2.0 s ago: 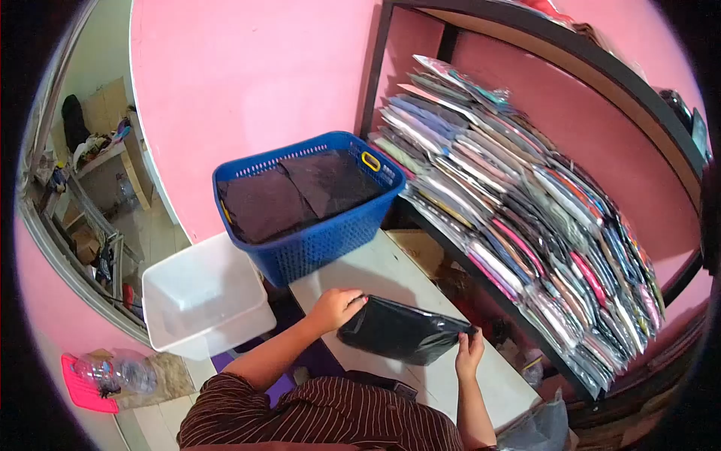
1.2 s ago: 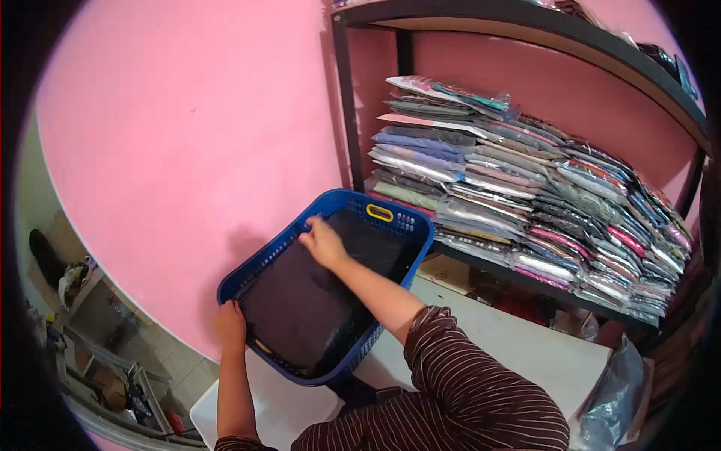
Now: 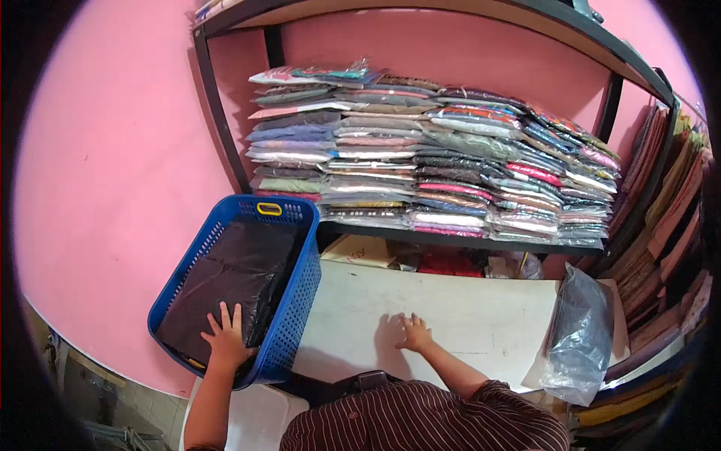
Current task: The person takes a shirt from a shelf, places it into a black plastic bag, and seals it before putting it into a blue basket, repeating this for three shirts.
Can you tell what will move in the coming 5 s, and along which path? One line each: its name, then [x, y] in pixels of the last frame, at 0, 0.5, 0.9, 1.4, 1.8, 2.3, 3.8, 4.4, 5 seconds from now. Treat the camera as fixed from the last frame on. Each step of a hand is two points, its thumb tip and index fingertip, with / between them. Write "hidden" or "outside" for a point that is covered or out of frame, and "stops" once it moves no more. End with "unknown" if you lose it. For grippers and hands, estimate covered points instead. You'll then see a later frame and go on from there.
maroon shirt in clear wrap: [482, 97] [482, 97] [482, 97] [482, 97] [473, 93] [496, 198] [467, 362] [460, 325] [453, 328]
left hand: [257, 356]/[235, 306] [268, 324]/[235, 299] [434, 372]/[393, 346] [436, 376]/[393, 348] [435, 374]/[393, 347] [432, 373]/[394, 349] [425, 339]/[410, 324] [420, 375]/[418, 370] [419, 377]/[421, 365]
right hand: [396, 349]/[402, 316] [470, 359]/[468, 337] [515, 310]/[514, 288] [520, 115]/[518, 109] [514, 100]/[510, 100] [518, 257]/[520, 253] [484, 326]/[486, 305] [495, 346]/[495, 341] [487, 351]/[482, 342]

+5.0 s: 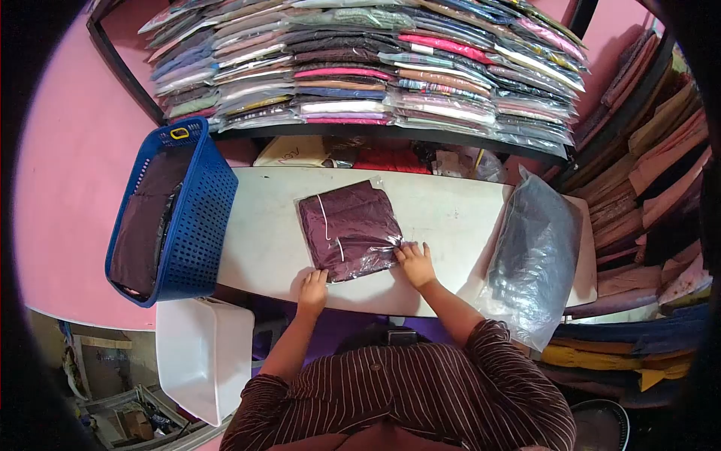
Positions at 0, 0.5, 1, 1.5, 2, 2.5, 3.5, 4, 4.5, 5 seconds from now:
maroon shirt in clear wrap: [350, 231] [351, 257] [328, 271] [355, 271] [396, 273] [425, 296] [425, 296] [361, 269] [381, 263] [380, 259]
black plastic mailer bag: hidden hidden hidden hidden hidden [550, 321] [383, 258] [284, 249] [278, 252] [275, 250]
left hand: [324, 285]/[326, 271] [283, 251]/[286, 254] [294, 250]/[270, 242] [326, 269]/[299, 267] [378, 298]/[345, 291] [498, 313]/[499, 288] [313, 266]/[317, 259] [236, 273]/[245, 272] [239, 267]/[221, 265] [373, 270]/[369, 258]
right hand: [402, 260]/[397, 249] [413, 236]/[409, 236] [477, 342]/[479, 346] [514, 279]/[526, 275] [509, 287]/[513, 281] [561, 296]/[545, 289] [475, 232]/[483, 212] [393, 271]/[414, 236] [413, 274]/[432, 263] [394, 266]/[406, 249]

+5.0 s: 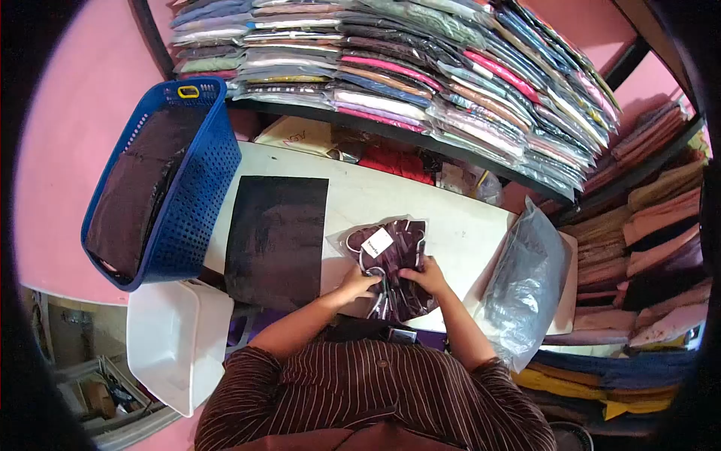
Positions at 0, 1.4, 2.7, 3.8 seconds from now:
maroon shirt in clear wrap: [391, 268] [457, 242] [387, 259] [377, 256]
black plastic mailer bag: [277, 241] [323, 226] [314, 231] [327, 220]
left hand: [380, 278]/[375, 264] [391, 258]/[377, 245] [344, 251]/[346, 234] [355, 270]/[372, 254]
right hand: [401, 276]/[412, 260] [451, 264]/[464, 248] [388, 271]/[375, 251] [334, 251]/[332, 240]

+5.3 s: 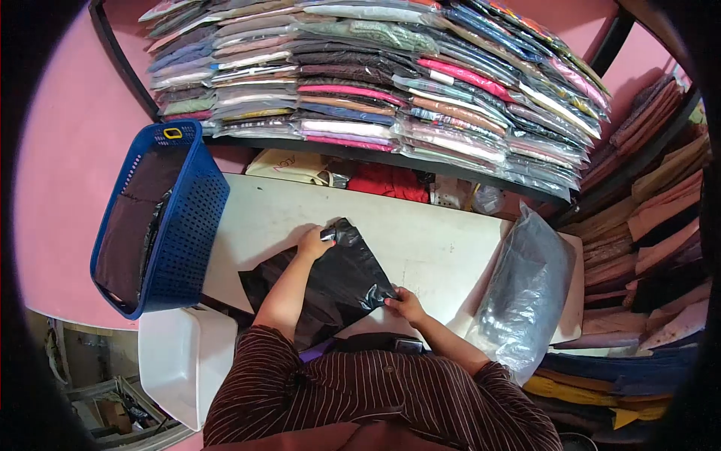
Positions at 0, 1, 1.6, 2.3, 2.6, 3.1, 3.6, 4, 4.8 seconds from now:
black plastic mailer bag: [321, 284] [391, 276] [377, 253] [374, 263] [374, 261] [375, 261] [374, 257] [374, 255] [374, 263]
left hand: [334, 240]/[321, 224] [291, 234]/[294, 229] [321, 293]/[325, 287] [368, 273]/[354, 248] [369, 272]/[355, 247] [369, 271]/[356, 246] [365, 229]/[358, 209] [366, 230]/[353, 207] [348, 248]/[335, 227]
right hand: [384, 301]/[386, 295] [499, 239]/[485, 231] [427, 283]/[423, 280] [382, 272]/[389, 248] [384, 272]/[390, 248] [385, 271]/[389, 247] [374, 231]/[375, 210] [376, 228]/[381, 206] [398, 249]/[403, 230]

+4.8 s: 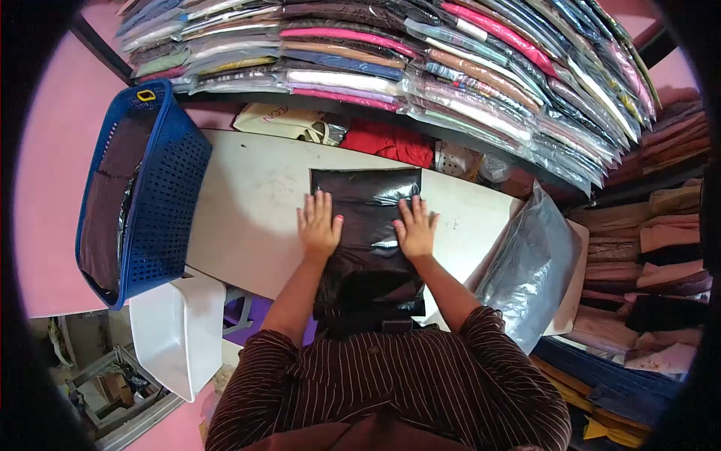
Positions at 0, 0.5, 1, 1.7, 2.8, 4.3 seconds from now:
black plastic mailer bag: [367, 237] [366, 242] [367, 244] [368, 237] [367, 226] [313, 211]
left hand: [339, 218]/[325, 194] [350, 264]/[340, 236] [320, 298]/[311, 259] [313, 314]/[324, 301] [346, 282]/[344, 255] [234, 247]/[237, 233]
right hand: [396, 222]/[404, 201] [376, 267]/[380, 237] [422, 294]/[422, 259] [420, 298]/[422, 291] [415, 247]/[422, 245] [369, 171]/[363, 162]

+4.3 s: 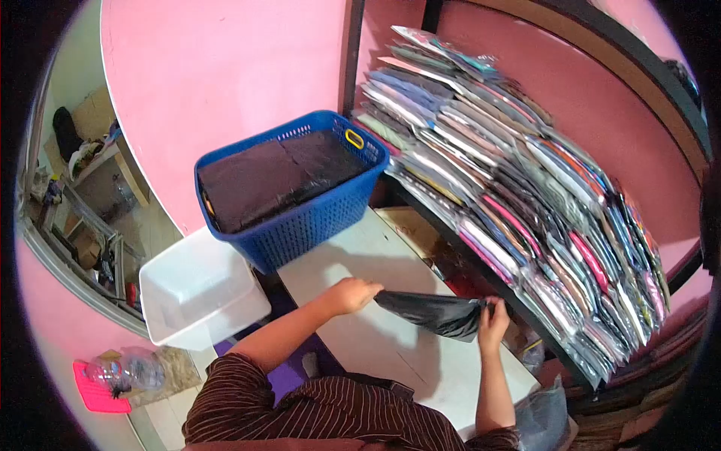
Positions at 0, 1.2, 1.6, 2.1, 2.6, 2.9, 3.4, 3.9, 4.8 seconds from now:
black plastic mailer bag: [431, 313] [312, 169] [319, 165] [322, 165] [313, 157] stops
grey garment in clear wrap: hidden hidden hidden hidden [580, 155] [580, 155] [580, 155] [571, 143] [413, 334]
left hand: [372, 297]/[378, 290] [266, 141]/[269, 140] [265, 144]/[269, 144] [265, 149]/[268, 149] [265, 173]/[258, 151] [265, 181]/[257, 160] [283, 208]/[271, 191] [291, 215]/[271, 194] [372, 330]/[370, 315]
right hand: [487, 308]/[488, 301] [296, 133]/[306, 116] [273, 164]/[281, 149] [272, 169]/[280, 157] [280, 185]/[292, 167] [293, 202]/[298, 186] [556, 188]/[564, 178] [594, 172]/[594, 169] [418, 380]/[430, 377]

